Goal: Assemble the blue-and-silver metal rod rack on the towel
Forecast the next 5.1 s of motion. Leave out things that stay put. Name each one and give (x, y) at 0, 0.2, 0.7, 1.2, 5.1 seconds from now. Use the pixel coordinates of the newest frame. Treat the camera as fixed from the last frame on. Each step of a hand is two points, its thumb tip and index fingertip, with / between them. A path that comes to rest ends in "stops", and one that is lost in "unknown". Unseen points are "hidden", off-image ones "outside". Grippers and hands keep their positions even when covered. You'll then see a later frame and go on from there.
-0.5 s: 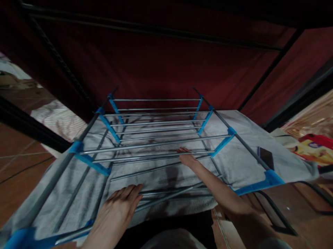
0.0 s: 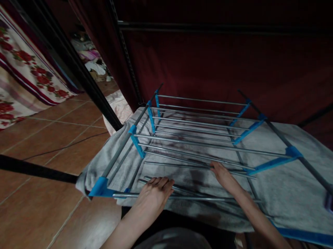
blue-and-silver metal rod rack: (195, 142) (195, 142) (195, 142) (195, 142) (203, 133)
silver metal rod: (198, 164) (198, 171) (189, 172) (192, 166) (192, 168)
left hand: (170, 190)/(175, 185) (171, 193)/(177, 188) (178, 179)/(183, 175) (223, 166)/(228, 163) (242, 162)/(238, 160)
right hand: (211, 169)/(208, 168) (215, 176)/(211, 176) (214, 180)/(210, 177) (243, 175)/(239, 174) (265, 165)/(267, 162)

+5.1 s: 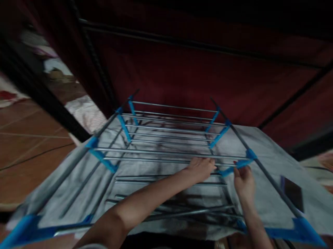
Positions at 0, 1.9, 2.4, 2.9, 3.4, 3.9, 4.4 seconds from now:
blue-and-silver metal rod rack: (169, 145) (153, 158) (163, 150) stops
silver metal rod: (166, 161) (153, 177) (147, 168) (146, 165) (152, 165) (155, 165) (156, 165)
left hand: (214, 168)/(211, 166) outside/(18, 181) (89, 149)/(103, 157) (99, 154)/(108, 163) (101, 155)/(104, 164) (100, 155)/(110, 165) (102, 155)/(107, 167)

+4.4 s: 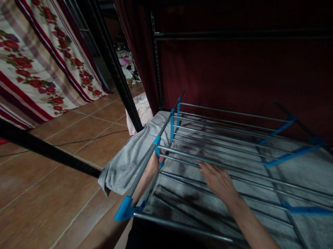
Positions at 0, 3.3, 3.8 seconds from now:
right hand: (202, 171)/(199, 166) (216, 189)/(212, 189) (217, 188)/(211, 186)

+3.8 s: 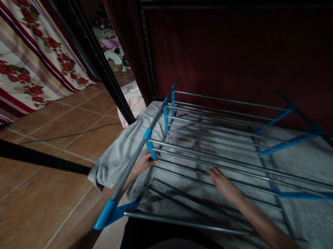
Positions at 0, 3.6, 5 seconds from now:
left hand: (158, 163)/(159, 159) (155, 164)/(156, 162) (156, 145)/(164, 150)

